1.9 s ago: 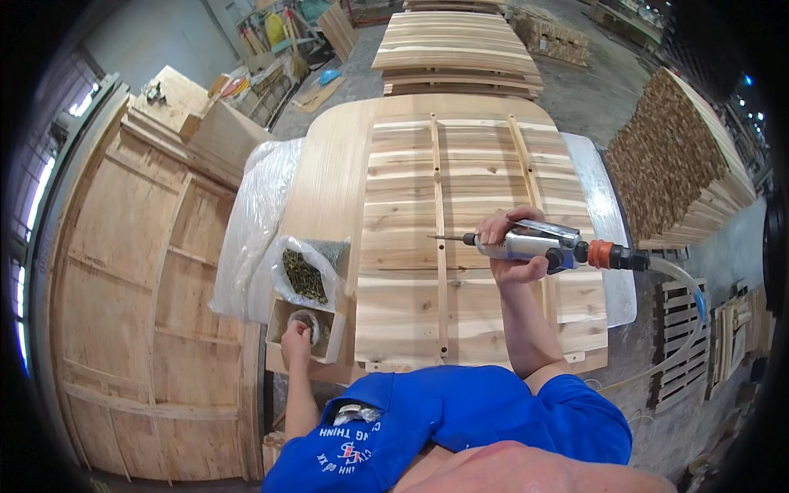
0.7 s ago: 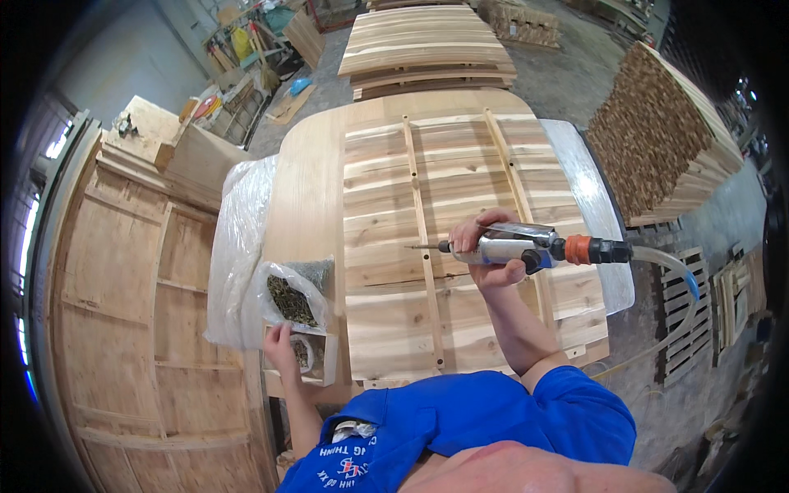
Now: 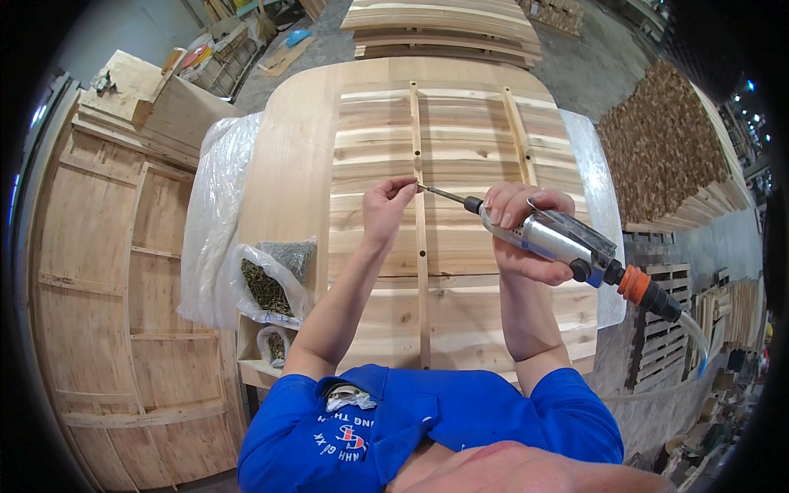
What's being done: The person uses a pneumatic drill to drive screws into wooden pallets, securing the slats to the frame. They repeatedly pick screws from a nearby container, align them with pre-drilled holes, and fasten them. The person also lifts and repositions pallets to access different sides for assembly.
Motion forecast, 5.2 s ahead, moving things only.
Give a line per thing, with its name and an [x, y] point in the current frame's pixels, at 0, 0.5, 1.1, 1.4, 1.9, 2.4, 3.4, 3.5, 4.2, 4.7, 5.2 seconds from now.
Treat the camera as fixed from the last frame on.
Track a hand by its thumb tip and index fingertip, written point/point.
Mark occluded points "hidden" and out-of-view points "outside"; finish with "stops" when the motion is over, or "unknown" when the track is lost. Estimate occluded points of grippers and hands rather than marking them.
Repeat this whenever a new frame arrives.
silver pneumatic drill with orange collar and air hose: [565, 246] [476, 135] [405, 48] [403, 64] [401, 70] [394, 56] [442, 454] [445, 478] outside outside outside
small brass screw: [422, 186] [412, 150] [401, 75] [404, 75] [400, 78] hidden hidden hidden hidden hidden hidden
small brass screw: hidden hidden hidden hidden hidden [375, 117] [333, 338] [345, 349] [403, 396] [403, 379] [385, 378]
left hand: [412, 185]/[414, 179] [405, 157]/[410, 149] [406, 85]/[408, 76] [407, 83]/[409, 75] [398, 90]/[399, 88] [372, 108]/[373, 109] [324, 337]/[329, 326] [342, 370]/[348, 355] [379, 378]/[380, 368] [402, 383]/[406, 367] [387, 367]/[389, 362]
right hand: [569, 299]/[541, 198] [480, 143]/[453, 109] [410, 25]/[406, 25] [404, 24]/[402, 26] [397, 24]/[396, 25] [405, 25]/[398, 24] [484, 481]/[419, 425] outside/[417, 453] outside outside outside/[467, 489]

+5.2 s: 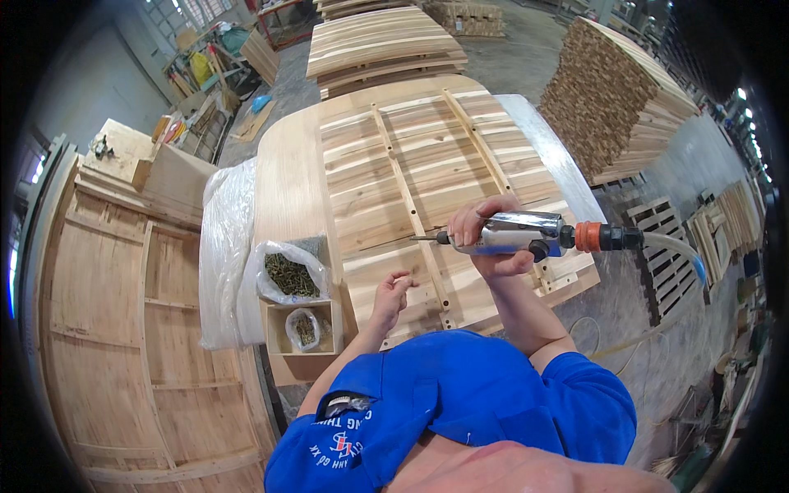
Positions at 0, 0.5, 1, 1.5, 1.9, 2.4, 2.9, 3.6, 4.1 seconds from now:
silver pneumatic drill with orange collar and air hose: [524, 234] [514, 239] [519, 252] [567, 263] [601, 270] [664, 225] [675, 195] [643, 165] [600, 145]
small brass screw: [409, 283] [391, 249] [392, 255] hidden hidden hidden hidden hidden hidden
small brass screw: hidden hidden hidden hidden hidden hidden [433, 240] [536, 173] [536, 169]
left hand: [408, 280]/[409, 276] [386, 252]/[390, 246] [377, 251]/[389, 251] [308, 330]/[306, 329] [314, 333]/[312, 331] [325, 322]/[321, 325] [428, 232]/[425, 231] [532, 173]/[532, 168] [534, 172]/[533, 167]
right hand: [537, 264]/[483, 208] [532, 274]/[472, 215] [528, 287]/[477, 226] [574, 314]/[535, 227] [605, 315]/[575, 233] [668, 260]/[645, 196] [681, 224]/[660, 175] [653, 191]/[624, 149] [607, 154]/[574, 134]

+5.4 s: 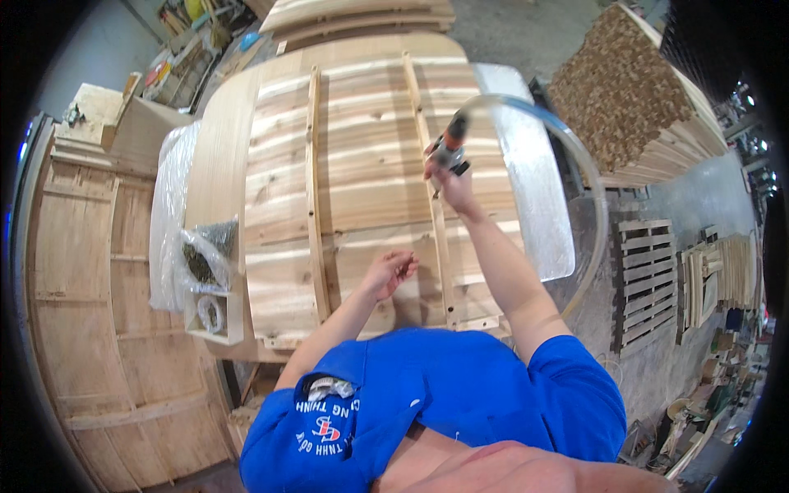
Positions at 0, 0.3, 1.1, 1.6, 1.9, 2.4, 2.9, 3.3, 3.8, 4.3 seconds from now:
silver pneumatic drill with orange collar and air hose: [449, 150] [457, 166] [417, 420] outside outside outside [528, 466] [583, 388] [586, 286] [562, 197]
small brass screw: hidden hidden hidden hidden hidden hidden hidden hidden [407, 208] [427, 173]
left hand: [406, 254]/[412, 253] [401, 259]/[405, 258] [317, 307]/[333, 317] [197, 344]/[196, 342] [200, 342]/[196, 340] [204, 330]/[203, 330] [204, 326]/[203, 325] [213, 294]/[210, 288] [401, 211]/[405, 204] [418, 177]/[422, 170]
right hand: [428, 163]/[430, 155] [432, 181]/[437, 168] [407, 450]/[376, 371] outside/[309, 470] outside/[284, 482] outside/[349, 482] [499, 490]/[506, 426] [561, 429]/[555, 342] [579, 335]/[556, 236] [569, 243]/[532, 162]

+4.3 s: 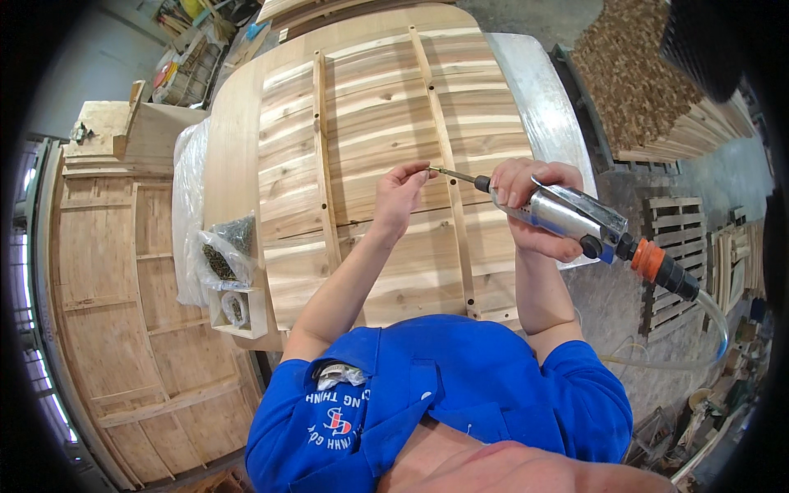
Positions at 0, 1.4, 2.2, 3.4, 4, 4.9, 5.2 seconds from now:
silver pneumatic drill with orange collar and air hose: [577, 221] [426, 16] [437, 22] outside outside [587, 492] [585, 487]
small brass screw: [433, 169] [417, 73] hidden hidden hidden hidden hidden
left hand: [423, 174]/[428, 165] [424, 90]/[424, 77] [410, 161]/[417, 159] [390, 346]/[407, 337] [235, 342]/[232, 336] [237, 334]/[232, 330] [235, 330]/[233, 327]
right hand: [580, 277]/[541, 174] [410, 20]/[412, 25] [417, 27]/[420, 21] outside/[467, 474] unknown

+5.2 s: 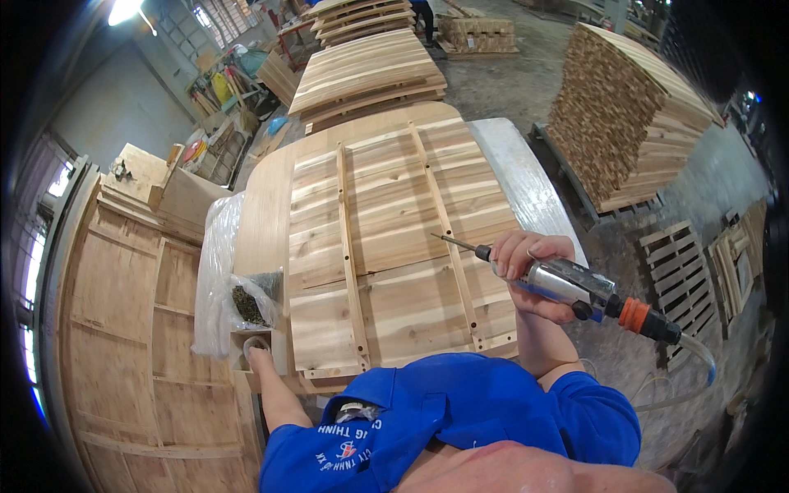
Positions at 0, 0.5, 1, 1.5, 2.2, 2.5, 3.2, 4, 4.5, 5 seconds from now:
silver pneumatic drill with orange collar and air hose: [570, 286] [564, 288] [560, 294] [558, 281] [504, 223] [459, 122] [402, 106] [401, 120] [470, 104] [568, 245]
small brass screw: hidden hidden hidden [390, 238] [412, 200] [398, 141] [395, 121] [393, 124] hidden hidden
left hand: [260, 347]/[257, 347] [257, 348]/[256, 351] [251, 347]/[249, 350] [379, 240]/[383, 234] [408, 206]/[411, 196] [406, 163]/[405, 151] [401, 127]/[401, 117] [394, 132]/[390, 126] [411, 145]/[403, 139] [422, 270]/[414, 250]
right hand: [569, 333]/[538, 250] [559, 339]/[527, 257] [551, 342]/[518, 260] [516, 321]/[475, 239] [460, 221]/[436, 172] [424, 110]/[413, 104] [386, 85]/[386, 86] [382, 86]/[382, 87] [441, 94]/[431, 93] [573, 227]/[561, 226]

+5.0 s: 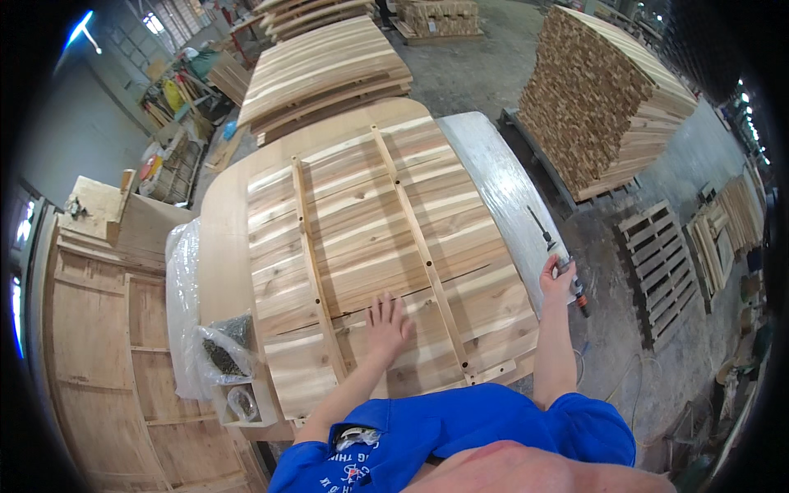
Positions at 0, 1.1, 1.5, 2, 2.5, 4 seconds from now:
left hand: [410, 321]/[399, 298] [429, 374]/[422, 352] [504, 367]/[488, 345] [544, 363]/[533, 351] [544, 342]/[526, 346] [569, 168]/[562, 172]
right hand: [576, 257]/[563, 255] [537, 412]/[529, 414] [566, 443]/[561, 444] [640, 438]/[635, 438] [660, 361]/[657, 365] [583, 131]/[580, 132]

